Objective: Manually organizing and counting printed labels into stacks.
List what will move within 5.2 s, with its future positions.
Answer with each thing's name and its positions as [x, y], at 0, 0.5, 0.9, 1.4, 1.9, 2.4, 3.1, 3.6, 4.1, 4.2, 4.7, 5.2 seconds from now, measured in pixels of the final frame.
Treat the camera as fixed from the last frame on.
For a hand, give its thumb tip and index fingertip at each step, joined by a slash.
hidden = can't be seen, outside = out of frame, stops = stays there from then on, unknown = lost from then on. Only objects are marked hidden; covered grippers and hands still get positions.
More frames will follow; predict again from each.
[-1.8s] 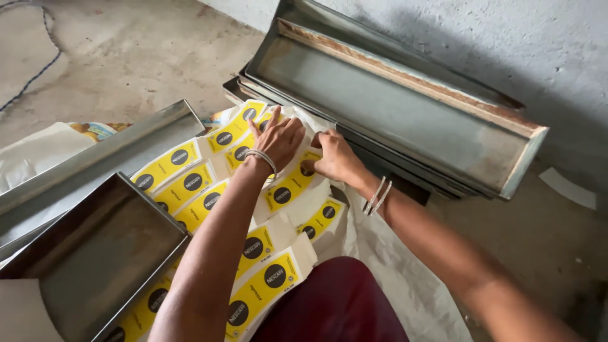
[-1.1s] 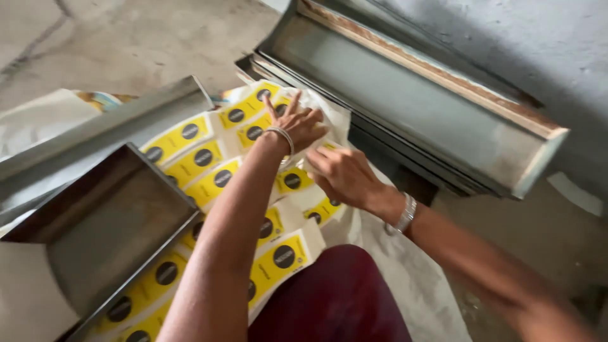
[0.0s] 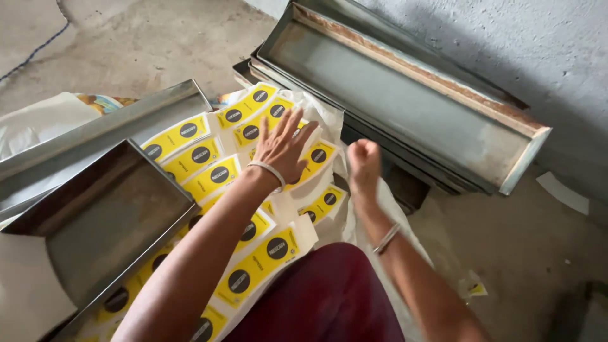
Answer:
thick stack of yellow labels: [310, 163] [310, 163] [310, 163] [310, 163] [310, 163] [308, 157] [319, 157] [280, 238] [228, 246] [236, 256] [222, 285] [188, 274]
left hand: [302, 164]/[313, 123] [297, 163]/[308, 121] [302, 148]/[304, 116] [302, 147]/[313, 122] [302, 138]/[310, 106] [306, 132]/[316, 108] [302, 130]/[310, 111] [165, 155]/[203, 145] [235, 230]/[231, 218] [236, 224]/[226, 218] [184, 273]/[202, 259] [136, 304]/[142, 265]
right hand: [348, 145]/[354, 142] [325, 147]/[344, 140] [323, 149]/[333, 135] [308, 154]/[315, 138] [309, 145]/[317, 126] [311, 146]/[313, 144] [315, 166]/[318, 161] [306, 205]/[308, 213] [254, 266]/[254, 242] [247, 268]/[250, 242] [221, 279]/[232, 223] [256, 248]/[188, 228]

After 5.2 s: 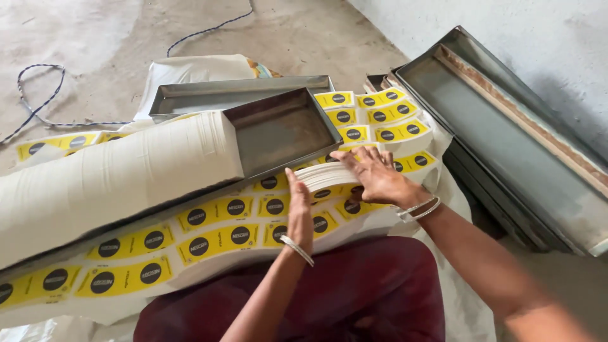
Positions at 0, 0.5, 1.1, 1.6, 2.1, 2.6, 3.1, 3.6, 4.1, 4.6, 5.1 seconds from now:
thick stack of yellow labels: [328, 178] [331, 184] [307, 185] [306, 190] [321, 191] [288, 197] [289, 184] [246, 136] [238, 131] [238, 134] [248, 135]
left hand: [289, 181]/[287, 168] [339, 205]/[302, 152] [316, 201]/[274, 142] [310, 215]/[293, 164] [307, 216]/[297, 167] [301, 213]/[269, 162] [284, 198]/[244, 149] [219, 140]/[228, 132] [240, 168]/[256, 151] [242, 160]/[244, 130] [251, 131]/[249, 124]
right hand: [363, 191]/[331, 155] [337, 181]/[317, 159] [314, 209]/[310, 174] [312, 209]/[306, 165] [364, 168]/[349, 150] [305, 201]/[292, 177] [312, 202]/[303, 172] [264, 120]/[268, 127] [256, 151]/[251, 135] [264, 168]/[255, 133] [276, 150]/[260, 134]

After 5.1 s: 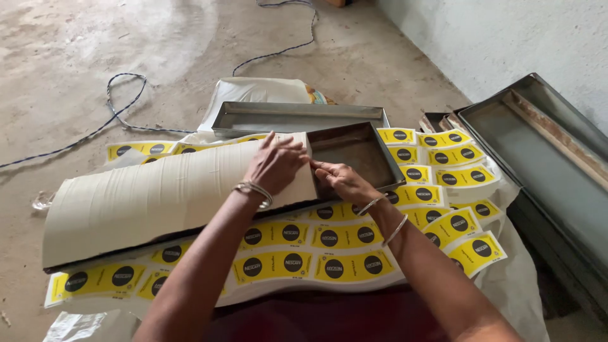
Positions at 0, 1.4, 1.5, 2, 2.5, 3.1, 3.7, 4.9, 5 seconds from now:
thin bunch of yellow labels: [471, 255] [471, 255] [471, 255] [471, 255] [499, 272] [465, 309] [434, 305] [428, 317] [414, 313]
thin bunch of yellow labels: [447, 231] [447, 231] [447, 231] [447, 231] [470, 237] [451, 307] [426, 306] [420, 319] [406, 314]
stack of yellow labels: [478, 210] [478, 210] [478, 210] [478, 210] [478, 210] [478, 210] [437, 259] [466, 281] [515, 325]
left hand: [305, 159]/[304, 152] [310, 210]/[321, 195] [308, 210]/[321, 191] [401, 257]/[406, 234] [470, 262]/[460, 226] [459, 297]/[470, 303] [439, 307]/[445, 311] [432, 307]/[431, 302] [421, 299]/[421, 297]
right hand: [326, 179]/[312, 161] [324, 187]/[301, 179] [322, 185]/[302, 174] [452, 241]/[487, 206] [514, 264]/[512, 268] [474, 285]/[477, 282] [452, 256]/[459, 250] [482, 291]/[482, 293] [529, 327]/[526, 329]

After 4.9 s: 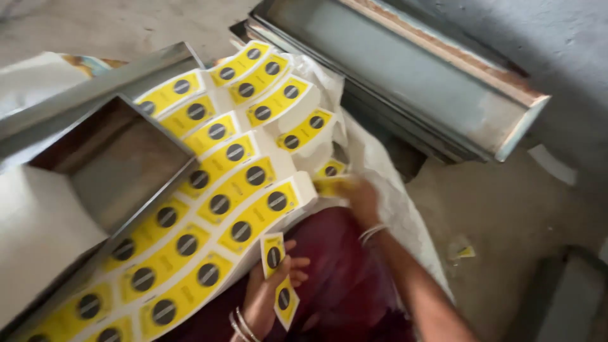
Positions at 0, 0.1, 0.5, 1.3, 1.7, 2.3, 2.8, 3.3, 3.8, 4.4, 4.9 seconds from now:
thin bunch of yellow labels: [279, 278] [262, 288] [270, 306] outside [83, 280] [133, 250] [110, 250] [63, 189] outside outside outside
thin bunch of yellow labels: [279, 278] [262, 288] [272, 301] hidden hidden hidden hidden hidden hidden hidden hidden
stack of yellow labels: [333, 186] [379, 199] [298, 341] outside [121, 256] [152, 243] [128, 238] [83, 180] [5, 218] [3, 213] outside
left hand: [287, 259]/[292, 246] [272, 260]/[280, 249] [268, 250]/[302, 249] outside/[230, 296] [135, 300]/[125, 260] [75, 281]/[99, 240] [52, 314]/[44, 284] outside outside [36, 259]/[27, 221] [73, 247]/[32, 207]
right hand: [346, 187]/[348, 187] [387, 195]/[388, 195] [331, 288]/[301, 273] [199, 307]/[153, 243] [164, 243]/[167, 197] [200, 233]/[154, 207] [143, 247]/[128, 237] [108, 184]/[104, 150] [69, 186]/[76, 179] [63, 201]/[50, 194] [83, 225]/[54, 206]

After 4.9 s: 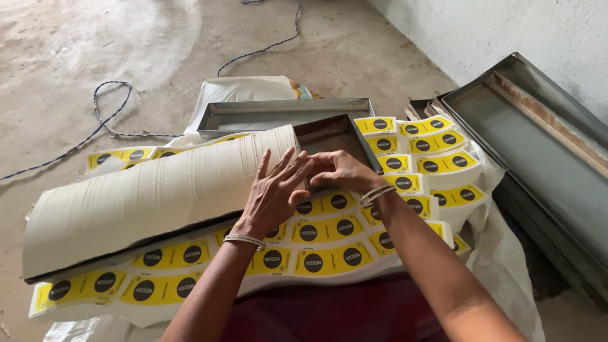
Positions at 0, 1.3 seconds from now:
left hand: [307, 195]/[310, 160] [459, 183]/[462, 182]
right hand: [312, 186]/[300, 165] [478, 208]/[479, 204]

